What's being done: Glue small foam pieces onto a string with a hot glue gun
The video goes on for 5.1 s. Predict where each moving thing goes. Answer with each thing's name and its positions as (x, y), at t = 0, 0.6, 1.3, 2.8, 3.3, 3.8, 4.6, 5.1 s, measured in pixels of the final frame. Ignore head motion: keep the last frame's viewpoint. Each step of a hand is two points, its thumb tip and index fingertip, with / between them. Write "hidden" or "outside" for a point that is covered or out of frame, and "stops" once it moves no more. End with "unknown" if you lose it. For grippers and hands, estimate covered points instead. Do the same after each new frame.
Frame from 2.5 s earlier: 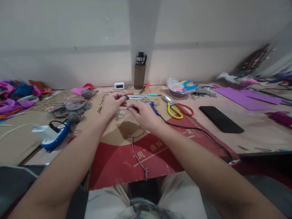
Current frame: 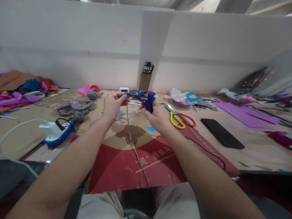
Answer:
gray coiled disc with trailing string: (127, 95) (128, 95) (126, 96) (133, 97) (133, 98) (131, 97) (133, 98) (137, 101)
blue hot glue gun: (145, 99) (144, 99) (148, 97) (158, 114) (158, 114) (158, 114) (158, 114) hidden
left hand: (128, 95)/(128, 94) (128, 95)/(128, 94) (126, 95)/(125, 95) (131, 99)/(134, 95) (131, 100)/(133, 99) (130, 98)/(132, 97) (134, 98)/(132, 100) (135, 101)/(138, 100)
right hand: (143, 108)/(142, 105) (143, 109)/(143, 104) (145, 106)/(147, 102) (136, 96)/(136, 101) (135, 97)/(135, 103) (133, 99)/(134, 104) (135, 98)/(137, 101) (140, 100)/(140, 103)

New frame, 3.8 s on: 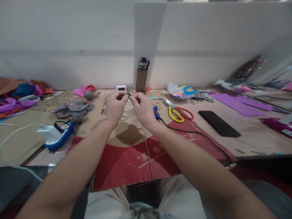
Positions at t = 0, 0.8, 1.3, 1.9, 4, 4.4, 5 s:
gray coiled disc with trailing string: (128, 95) (130, 96) (134, 98) (133, 101) (120, 92) (120, 93) (122, 96)
blue hot glue gun: (155, 110) (155, 110) hidden hidden (149, 109) (150, 90) (141, 95)
left hand: (127, 95)/(129, 95) (131, 96)/(130, 97) (132, 98)/(135, 98) (134, 100)/(134, 102) (119, 92)/(118, 93) (120, 93)/(119, 95) (121, 96)/(121, 97)
right hand: (131, 96)/(131, 101) (133, 96)/(134, 98) (137, 97)/(138, 100) (136, 100)/(137, 101) (149, 112)/(153, 112) (149, 103)/(148, 97) (141, 105)/(139, 100)

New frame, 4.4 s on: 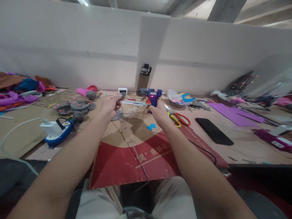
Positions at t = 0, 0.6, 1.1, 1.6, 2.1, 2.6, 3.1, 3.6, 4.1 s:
gray coiled disc with trailing string: (123, 96) (124, 98) (126, 99) (126, 99) (126, 99) (126, 96) (131, 97) (134, 98) (134, 101)
blue hot glue gun: (151, 95) (143, 99) (141, 99) (142, 100) (143, 99) (150, 106) (157, 113) stops
left hand: (123, 95)/(121, 97) (124, 98)/(123, 99) (126, 98)/(125, 100) (126, 98)/(126, 100) (126, 97)/(125, 100) (125, 96)/(124, 98) (130, 98)/(132, 98) (133, 98)/(133, 101) (133, 100)/(133, 103)
right hand: (149, 107)/(149, 101) (142, 108)/(140, 103) stops

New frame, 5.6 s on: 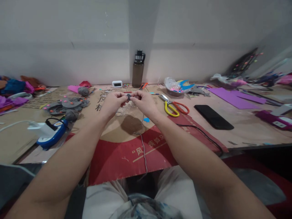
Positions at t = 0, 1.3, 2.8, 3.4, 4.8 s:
gray coiled disc with trailing string: (129, 96) (120, 93) (109, 88) (112, 90) (114, 90)
blue hot glue gun: (150, 105) (150, 105) hidden (133, 88) (130, 92)
right hand: (131, 97)/(131, 98) (128, 103)/(127, 107) unknown

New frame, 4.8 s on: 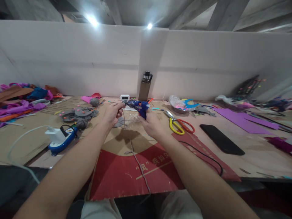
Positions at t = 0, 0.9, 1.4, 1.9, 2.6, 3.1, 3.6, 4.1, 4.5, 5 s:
gray coiled disc with trailing string: (124, 104) (126, 104) (136, 109) (139, 109) stops
blue hot glue gun: (140, 107) (148, 116) (159, 116) stops
left hand: (125, 104)/(124, 106) (127, 107)/(128, 106) (135, 111)/(135, 109) (139, 113)/(139, 109) (139, 112)/(140, 110) (141, 114)/(141, 113) (141, 112)/(139, 112) (139, 111)/(139, 111) (139, 111)/(139, 112) (140, 113)/(139, 113)
right hand: (139, 116)/(138, 109) (147, 110)/(150, 114) (138, 111)/(141, 110) (140, 112)/(140, 114) (141, 112)/(141, 114) (142, 111)/(142, 114) (142, 111)/(141, 115) stops

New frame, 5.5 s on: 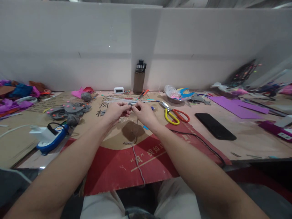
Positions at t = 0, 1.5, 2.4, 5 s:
gray coiled disc with trailing string: (131, 105) (66, 86) (89, 86) (123, 100)
scissors with yellow and red handles: (172, 113) (172, 113) hidden (163, 99)
left hand: (132, 106)/(131, 108) (60, 84)/(60, 83) (84, 86)/(90, 83) (124, 99)/(123, 103)
right hand: (133, 107)/(135, 111) (143, 108)/(144, 110) (120, 83)/(118, 85) (157, 99)/(161, 93)

